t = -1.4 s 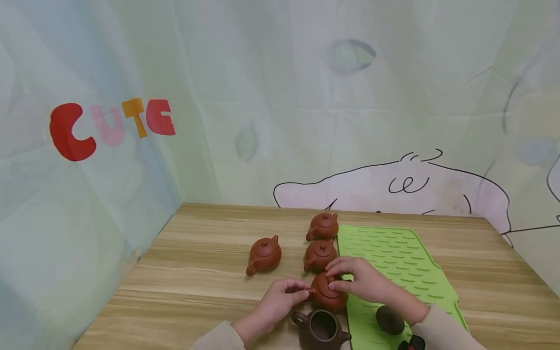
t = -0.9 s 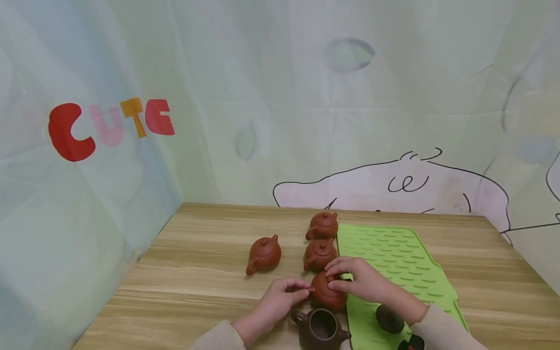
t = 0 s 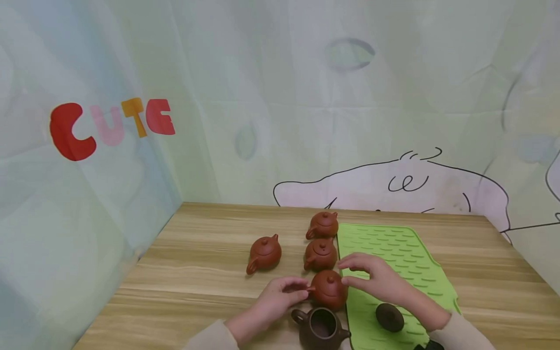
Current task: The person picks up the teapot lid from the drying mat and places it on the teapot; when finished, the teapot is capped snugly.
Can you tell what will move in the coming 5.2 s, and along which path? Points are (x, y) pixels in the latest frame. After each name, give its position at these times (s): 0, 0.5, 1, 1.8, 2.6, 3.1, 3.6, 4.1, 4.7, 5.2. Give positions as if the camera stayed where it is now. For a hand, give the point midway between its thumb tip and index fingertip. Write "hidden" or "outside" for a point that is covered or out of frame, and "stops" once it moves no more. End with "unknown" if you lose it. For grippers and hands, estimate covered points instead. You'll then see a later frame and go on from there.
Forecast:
dark brown teapot lid: (389, 317) (389, 317) (389, 317) (388, 317) (388, 317) (378, 307) (354, 309) (335, 313) (323, 320) hidden
left hand: (299, 287) (289, 289) (290, 303) (293, 308) stops
right hand: (328, 272) (357, 281) (371, 297) (373, 311) (373, 312) (364, 302) (341, 303) (321, 308) (309, 317) unknown

